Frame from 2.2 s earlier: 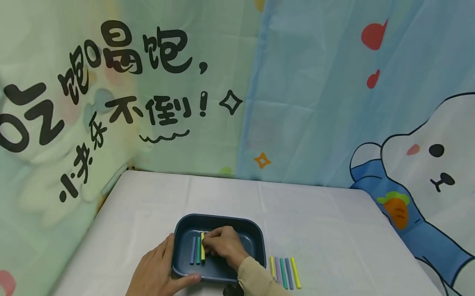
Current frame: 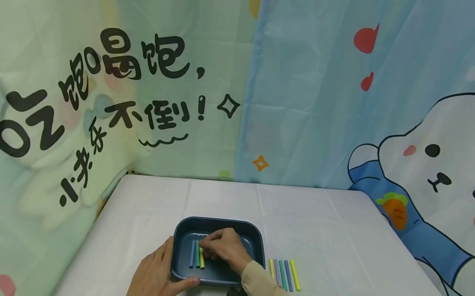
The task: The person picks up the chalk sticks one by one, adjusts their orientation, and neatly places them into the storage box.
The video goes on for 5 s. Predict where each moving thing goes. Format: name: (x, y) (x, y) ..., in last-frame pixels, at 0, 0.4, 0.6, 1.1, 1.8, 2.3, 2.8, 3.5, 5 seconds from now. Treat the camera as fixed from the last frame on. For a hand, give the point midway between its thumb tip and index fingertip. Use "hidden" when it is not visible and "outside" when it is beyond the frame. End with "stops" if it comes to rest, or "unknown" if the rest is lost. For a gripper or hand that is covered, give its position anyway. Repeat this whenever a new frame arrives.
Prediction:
right hand: (219, 237) (227, 235) (230, 234) (237, 230) (249, 225) (263, 224) (276, 224) (299, 236) (307, 258)

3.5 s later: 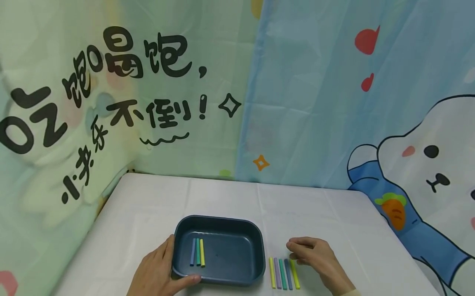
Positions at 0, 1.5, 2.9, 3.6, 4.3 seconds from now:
yellow chalk stick: (295, 274) (295, 273) (293, 271) (294, 260) (286, 255)
right hand: (299, 235) (306, 257) (303, 255) (305, 245) (298, 238)

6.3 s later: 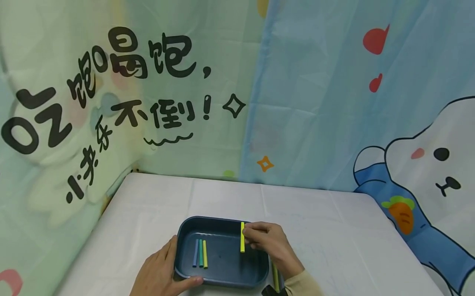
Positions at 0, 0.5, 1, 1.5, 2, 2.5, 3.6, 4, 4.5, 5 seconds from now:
yellow chalk stick: (243, 237) (229, 238) (216, 244) (209, 248) (209, 252) stops
right hand: (259, 222) (246, 223) (234, 230) (228, 234) (227, 240) (227, 242) (227, 242) (231, 237) (238, 235) (248, 232)

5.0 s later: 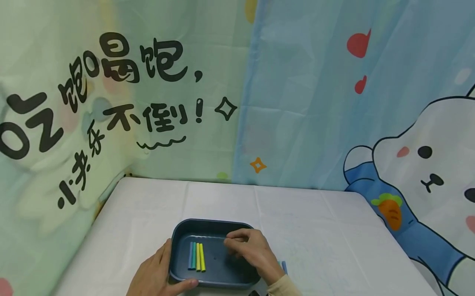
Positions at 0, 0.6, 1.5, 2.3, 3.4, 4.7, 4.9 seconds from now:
right hand: (241, 232) (251, 228) (268, 224) (285, 233) (297, 248) (297, 259) (296, 259)

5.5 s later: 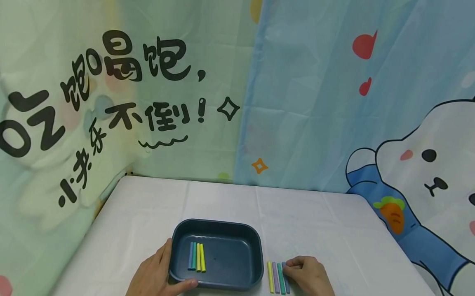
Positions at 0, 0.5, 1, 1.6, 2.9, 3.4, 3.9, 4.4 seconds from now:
blue chalk stick: (286, 278) (287, 273) (286, 265) (278, 257) (251, 244) (241, 241) (233, 242) (222, 245)
right hand: (297, 260) (298, 255) (298, 248) (290, 239) (267, 226) (258, 224) (249, 225) (239, 229)

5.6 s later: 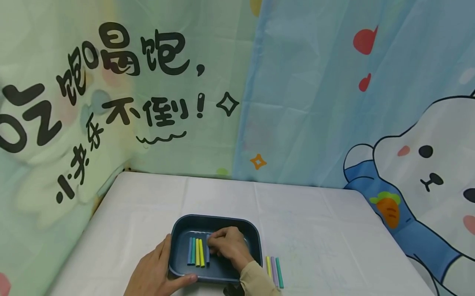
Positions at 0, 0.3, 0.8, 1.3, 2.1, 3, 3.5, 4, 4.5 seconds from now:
right hand: (226, 235) (224, 236) (224, 239) (223, 237) (227, 237) (243, 228) (254, 223) (270, 218) (285, 222)

